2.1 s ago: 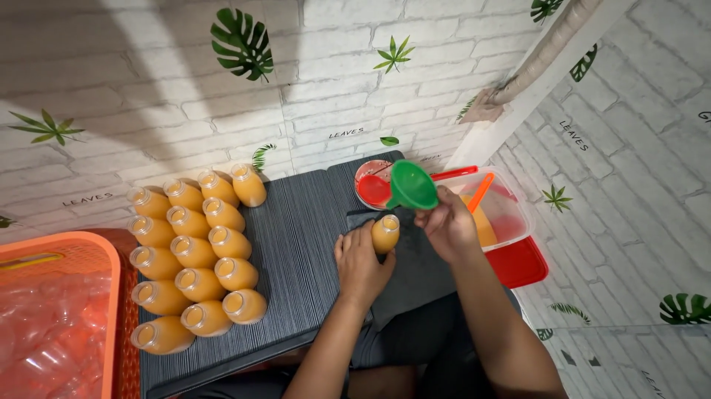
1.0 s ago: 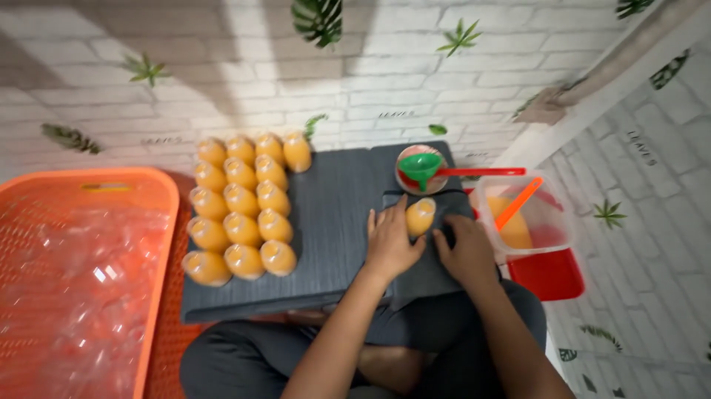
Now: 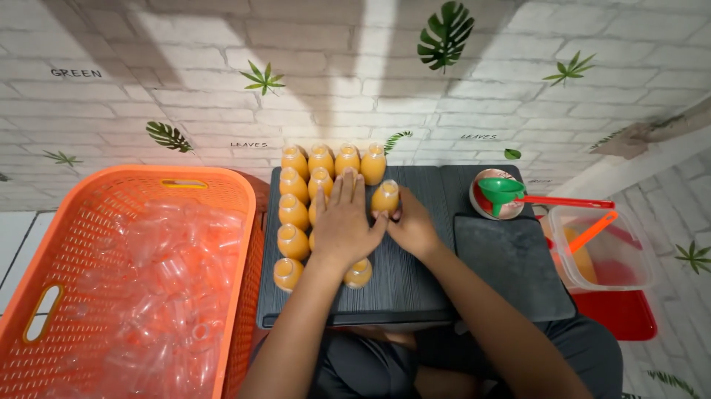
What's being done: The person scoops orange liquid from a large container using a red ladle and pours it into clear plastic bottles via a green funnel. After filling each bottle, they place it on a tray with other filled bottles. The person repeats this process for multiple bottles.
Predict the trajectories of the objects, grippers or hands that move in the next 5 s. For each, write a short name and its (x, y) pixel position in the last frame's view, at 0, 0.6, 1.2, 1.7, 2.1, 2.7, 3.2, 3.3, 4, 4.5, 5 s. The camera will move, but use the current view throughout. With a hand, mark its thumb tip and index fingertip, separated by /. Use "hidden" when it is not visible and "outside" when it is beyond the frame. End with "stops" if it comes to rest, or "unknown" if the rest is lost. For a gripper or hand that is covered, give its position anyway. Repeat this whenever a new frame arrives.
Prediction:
plastic bottle of orange drink: (386, 198) (376, 187) (375, 186) (360, 195) stops
left hand: (383, 217)/(359, 179) (252, 166)/(256, 154) (261, 167)/(280, 163) (247, 181)/(270, 172) (256, 223)/(273, 206) (245, 242)/(273, 221) (241, 228)/(272, 210) (239, 226)/(271, 209) (167, 322)/(144, 308) (160, 338)/(131, 331) (120, 340)/(114, 309)
right hand: (376, 211)/(392, 186) (390, 202)/(402, 173) (401, 171)/(394, 161) (412, 172)/(411, 164) (377, 258)/(394, 220) (331, 289)/(373, 228) (327, 288)/(375, 222) (331, 286)/(377, 221) outside/(151, 367) (153, 388)/(164, 356) (137, 357)/(139, 298)

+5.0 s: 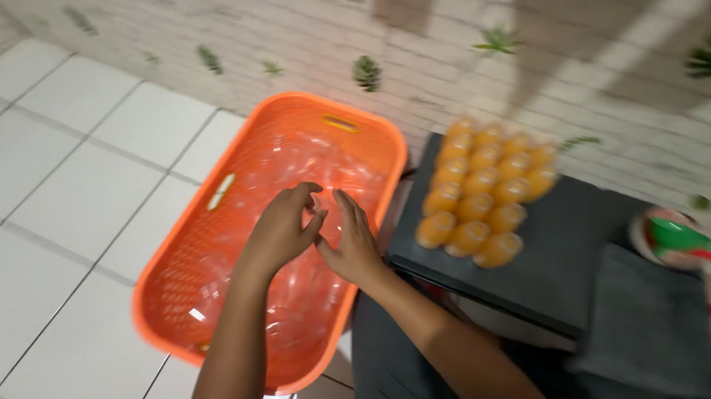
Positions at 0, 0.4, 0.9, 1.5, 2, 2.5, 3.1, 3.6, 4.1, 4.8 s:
green funnel: (675, 237) (675, 237) (691, 226) outside outside outside outside outside outside outside
red ladle: (700, 255) (700, 255) (700, 255) (700, 255) (700, 255) (700, 255) (697, 260) outside outside outside
clear plastic bottle: (317, 213) (508, 282) (667, 321) (697, 303) (688, 308) (680, 307) (693, 325) (687, 323) (680, 319) (666, 320)
left hand: (318, 217)/(319, 192) (548, 327)/(529, 252) (690, 345)/(665, 297) outside/(699, 283) (703, 330)/(696, 288) (695, 323)/(685, 284) (707, 337)/outside (703, 339)/(705, 305) (701, 339)/(700, 301) (688, 335)/(691, 295)
right hand: (318, 237)/(335, 192) (473, 302)/(490, 248) (674, 242)/(690, 216) outside outside outside outside outside outside outside

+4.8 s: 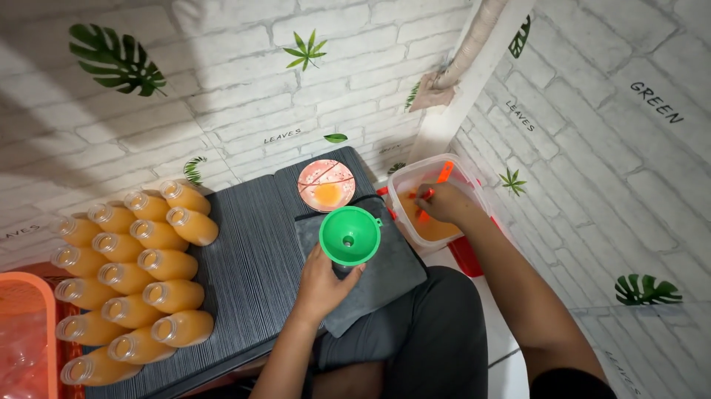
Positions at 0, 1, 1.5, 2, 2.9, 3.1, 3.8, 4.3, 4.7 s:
green funnel: (349, 235) (349, 236) (346, 233) (342, 220) stops
red ladle: (424, 195) (432, 207) (451, 205) (442, 197) (402, 220) (399, 221) (467, 192) (421, 198) (418, 196)
clear plastic bottle: (341, 268) (341, 270) (339, 265) (336, 256) stops
right hand: (419, 205)/(422, 204) (425, 212)/(425, 207) (451, 204)/(446, 206) (437, 192)/(431, 196) (406, 226)/(397, 219) (405, 230)/(395, 222) (470, 186)/(462, 195) (418, 199)/(420, 202) (414, 201)/(418, 212)

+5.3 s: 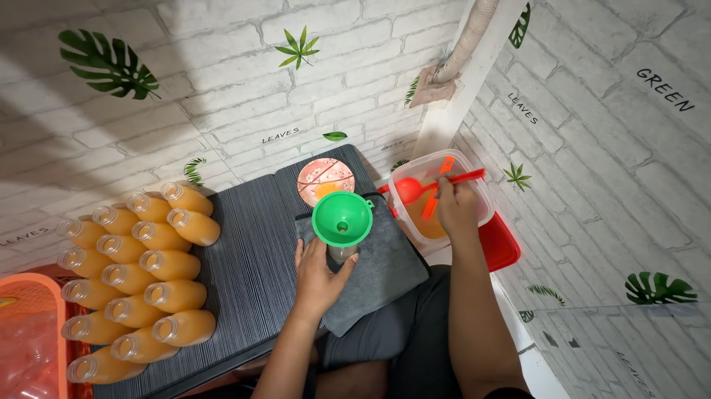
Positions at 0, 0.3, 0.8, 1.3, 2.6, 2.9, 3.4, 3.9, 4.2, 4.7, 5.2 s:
red ladle: (437, 184) (452, 182) (446, 195) (421, 210) (400, 216) (427, 205) (416, 195) (419, 199) (423, 194) (451, 185) (469, 184)
clear plastic bottle: (339, 254) (340, 253) (342, 254) (342, 247) (344, 239) (342, 240) (341, 253) stops
right hand: (443, 185)/(436, 186) (464, 177)/(452, 182) (467, 196)/(451, 194) (439, 219)/(427, 210) (416, 233)/(405, 227) (451, 224)/(452, 214) (410, 189)/(415, 195) (408, 205)/(411, 209) (424, 191)/(422, 199) (462, 180)/(450, 184) (485, 183)/(470, 183)

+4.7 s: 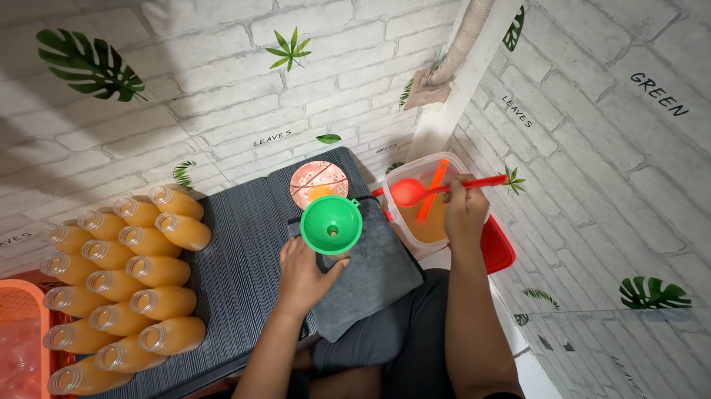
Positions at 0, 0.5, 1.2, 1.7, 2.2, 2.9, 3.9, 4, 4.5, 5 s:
red ladle: (444, 188) (462, 188) (421, 213) (407, 211) (392, 209) (444, 190) (421, 194) (426, 193) (451, 188) (459, 202)
clear plastic bottle: (330, 259) (331, 257) (336, 246) stops
right hand: (456, 184)/(443, 188) (478, 187)/(464, 187) (440, 218)/(424, 211) (425, 218)/(415, 204) (409, 219)/(399, 206) (456, 193)/(448, 190) (423, 195)/(418, 195) (430, 194)/(424, 195) (458, 184)/(448, 189) (481, 198)/(464, 194)

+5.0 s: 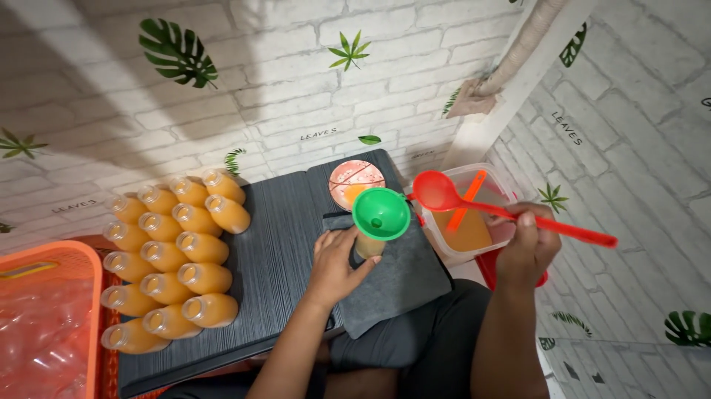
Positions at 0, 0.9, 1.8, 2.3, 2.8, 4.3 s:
red ladle: (502, 213) (456, 220) (449, 224) (457, 204) (456, 208) (497, 201)
right hand: (526, 210)/(507, 206) (474, 228)/(462, 219) (467, 240)/(458, 233) (461, 209)/(461, 210) (450, 217)/(452, 222) (516, 195)/(496, 199)

